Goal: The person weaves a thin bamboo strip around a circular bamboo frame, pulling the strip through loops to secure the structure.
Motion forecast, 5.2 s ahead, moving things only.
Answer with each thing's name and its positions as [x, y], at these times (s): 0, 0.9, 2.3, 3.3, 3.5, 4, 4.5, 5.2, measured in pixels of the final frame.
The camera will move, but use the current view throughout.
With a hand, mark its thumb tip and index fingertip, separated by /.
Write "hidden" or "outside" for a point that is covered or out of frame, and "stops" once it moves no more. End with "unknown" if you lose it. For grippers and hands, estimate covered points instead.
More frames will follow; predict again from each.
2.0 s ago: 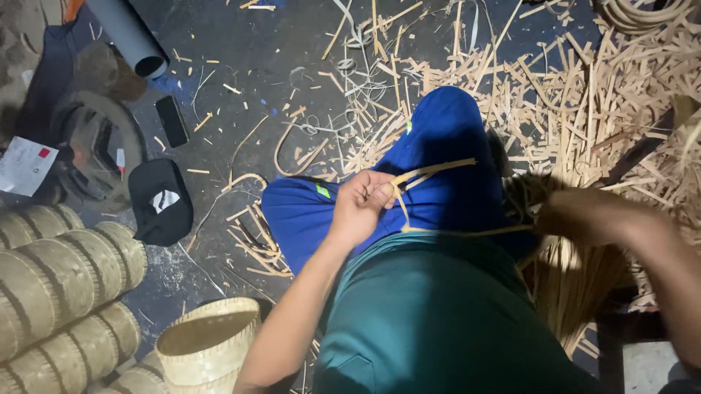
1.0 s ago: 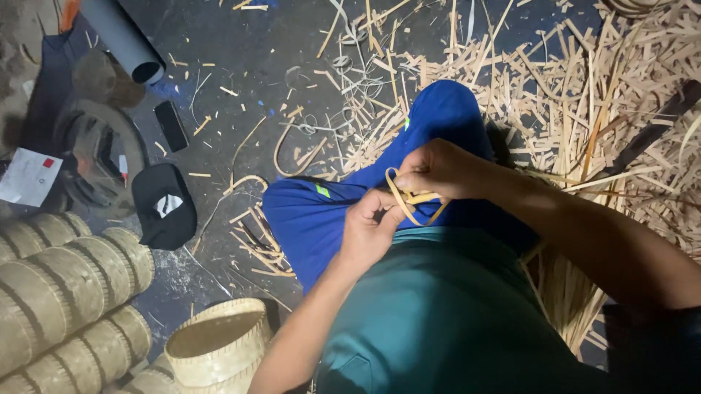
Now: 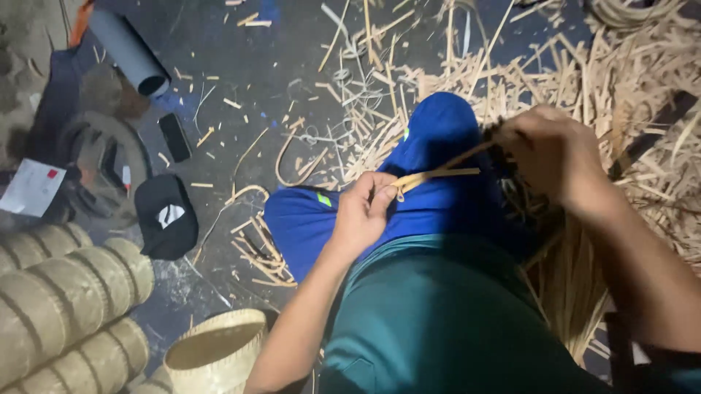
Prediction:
U-shaped bamboo frame: [422, 176] [419, 166] [425, 204] [426, 176] [425, 167] [428, 166] [434, 167] [426, 163]
thin yellow bamboo strip: [466, 155] [427, 192] [412, 233] [468, 152] [435, 226] [416, 202] [419, 206] [420, 196]
left hand: [392, 188]/[391, 184] [396, 184]/[399, 180] [410, 211]/[413, 206] [399, 189]/[403, 187] [401, 181]/[405, 179] [403, 184]/[408, 180] [406, 183]/[409, 181] [400, 178]/[405, 173]
right hand: [508, 168]/[518, 153] [437, 208]/[445, 201] [407, 184]/[410, 181] [537, 123]/[523, 126] [507, 245]/[510, 248] [423, 229]/[428, 213] [426, 237]/[441, 249] [433, 220]/[430, 199]

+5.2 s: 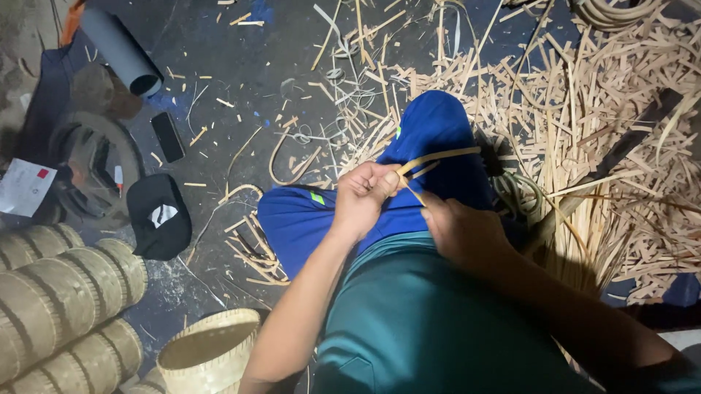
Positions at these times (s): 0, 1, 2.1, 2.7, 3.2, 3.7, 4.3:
U-shaped bamboo frame: [421, 161] [412, 183] [425, 172] [423, 172] [425, 173] [426, 197] [426, 196]
thin yellow bamboo strip: [415, 194] [448, 233] [464, 259] [448, 243] [450, 241] [474, 219] [463, 192]
left hand: [395, 176]/[400, 171] [402, 188]/[410, 186] [399, 185]/[405, 182] [396, 184]/[402, 181] [398, 187]/[404, 184] [412, 204]/[414, 197] [417, 203]/[411, 195]
right hand: [427, 217]/[424, 197] [429, 209]/[410, 199] [422, 226]/[412, 208] [426, 229]/[417, 217] [433, 228]/[422, 219] [414, 184]/[417, 179] [401, 168]/[414, 178]

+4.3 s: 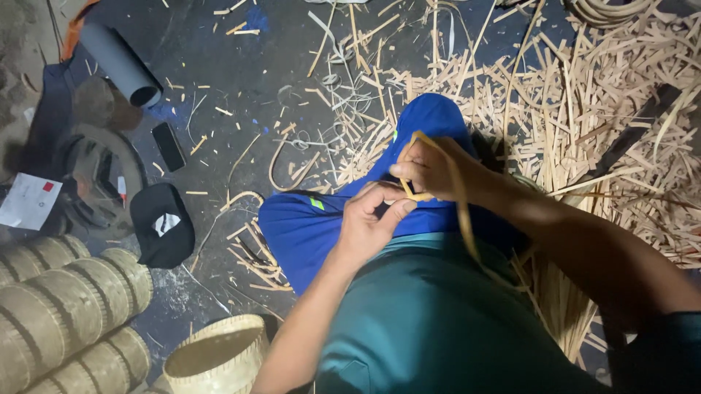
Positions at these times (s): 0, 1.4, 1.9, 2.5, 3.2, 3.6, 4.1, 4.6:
U-shaped bamboo frame: [422, 197] [425, 170] [436, 174] [432, 211] [321, 123] [319, 161] [344, 195] [354, 198]
thin yellow bamboo strip: [459, 192] [446, 152] [425, 140] [442, 141] [318, 166] [327, 184] [353, 208] [326, 195]
left hand: [413, 204]/[406, 196] [398, 183]/[402, 180] [422, 206]/[430, 195] [415, 211]/[431, 196] [293, 158]/[296, 143] [298, 183]/[302, 168] [323, 215]/[327, 200] [328, 219]/[335, 212]
right hand: [396, 169]/[410, 179] [601, 154]/[596, 121] [434, 221]/[451, 226] [446, 228]/[444, 215] [338, 191]/[335, 178] [350, 193]/[355, 193] [382, 210]/[374, 208] [327, 179]/[326, 176]

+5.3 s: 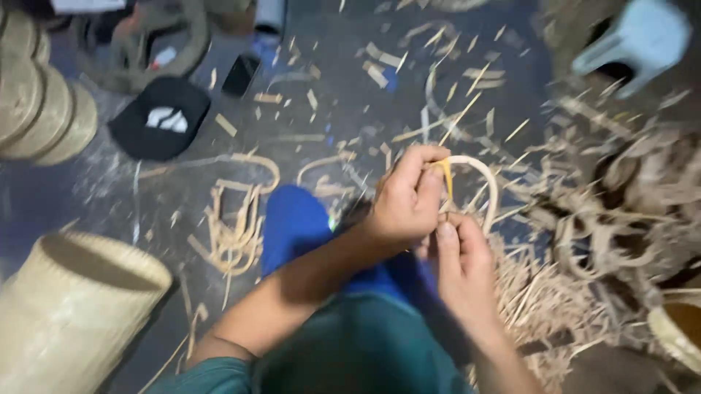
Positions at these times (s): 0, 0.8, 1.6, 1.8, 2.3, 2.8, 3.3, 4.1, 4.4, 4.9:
U-shaped bamboo frame: [469, 161] [487, 205] [481, 202] [474, 173] [490, 181] [479, 199] [448, 168] [450, 196] [455, 184] [448, 228]
thin yellow bamboo strip: [449, 186] [483, 165] [481, 179] [455, 185] [455, 187] [465, 178] [424, 195] [436, 203] stops
left hand: [432, 174]/[439, 159] [455, 204]/[462, 196] [450, 191]/[460, 183] [442, 170]/[455, 156] [451, 180]/[462, 173] [447, 194]/[455, 183] [415, 168]/[421, 159] [422, 191]/[430, 186] [419, 182]/[426, 174] [420, 221]/[427, 224]
right hand: [441, 229]/[433, 223] [498, 150]/[493, 149] [501, 181]/[504, 174] [459, 227]/[451, 221] [467, 181]/[458, 183] [477, 164]/[471, 167] [436, 228]/[430, 243] [448, 239]/[446, 230] [432, 231]/[422, 229] [439, 190]/[438, 192]

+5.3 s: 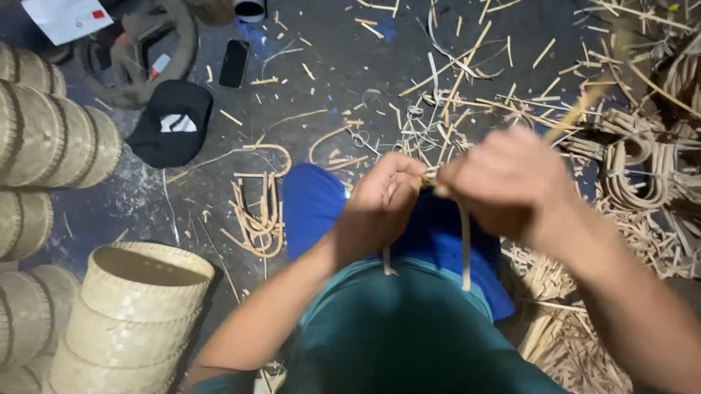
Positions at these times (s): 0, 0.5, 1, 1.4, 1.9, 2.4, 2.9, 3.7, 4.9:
U-shaped bamboo frame: [444, 188] [432, 147] [447, 195] [418, 187] [425, 203] [398, 193] [404, 198] [395, 199] [379, 201]
thin yellow bamboo strip: [564, 123] [414, 173] [431, 173] [399, 200] [397, 198] [387, 199] [408, 195] [402, 198] [381, 164]
left hand: [419, 178]/[425, 177] [399, 149]/[406, 140] [416, 192]/[422, 188] [381, 190]/[393, 178] [391, 200]/[400, 191] [375, 189]/[379, 197] [377, 196]/[390, 188] [368, 197]/[374, 190] [354, 205]/[363, 196]
right hand: [455, 185]/[466, 186] [429, 199]/[409, 201] [447, 160]/[449, 159] [410, 232]/[406, 210] [403, 186]/[398, 189] [414, 244]/[402, 228] [420, 184]/[416, 192] [416, 209]/[411, 209] [397, 142]/[400, 143]

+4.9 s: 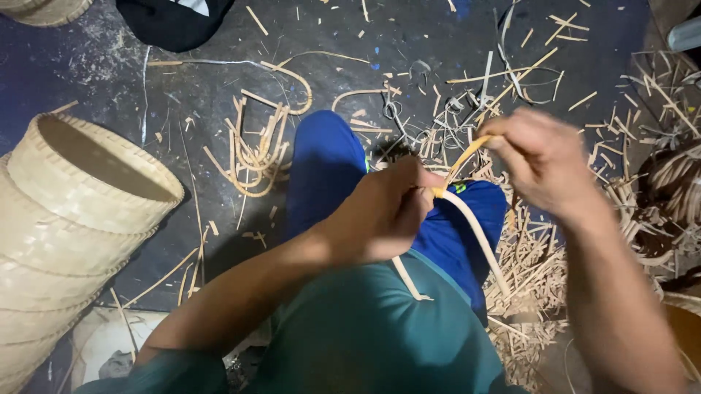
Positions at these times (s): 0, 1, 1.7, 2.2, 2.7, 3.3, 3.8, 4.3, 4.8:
U-shaped bamboo frame: [457, 202] [512, 166] [473, 196] [478, 215] [471, 205] [458, 204] [464, 212] [469, 218] [468, 224]
thin yellow bamboo strip: [462, 160] [497, 270] [449, 196] [460, 205] [448, 212] [465, 208] [438, 210] [471, 194] [448, 216]
left hand: [424, 195]/[436, 189] [472, 182]/[493, 162] [441, 187]/[446, 185] [451, 201]/[456, 202] [438, 205]/[456, 192] [443, 206]/[452, 203] [430, 203]/[442, 196] [444, 205]/[441, 209] [444, 213]/[451, 215]
right hand: [482, 141]/[480, 143] [501, 203]/[473, 171] [448, 214]/[436, 194] [466, 195]/[459, 192] [445, 248]/[436, 243] [477, 222]/[475, 216] [420, 232]/[425, 239] [484, 195]/[487, 192] [436, 221]/[429, 238]

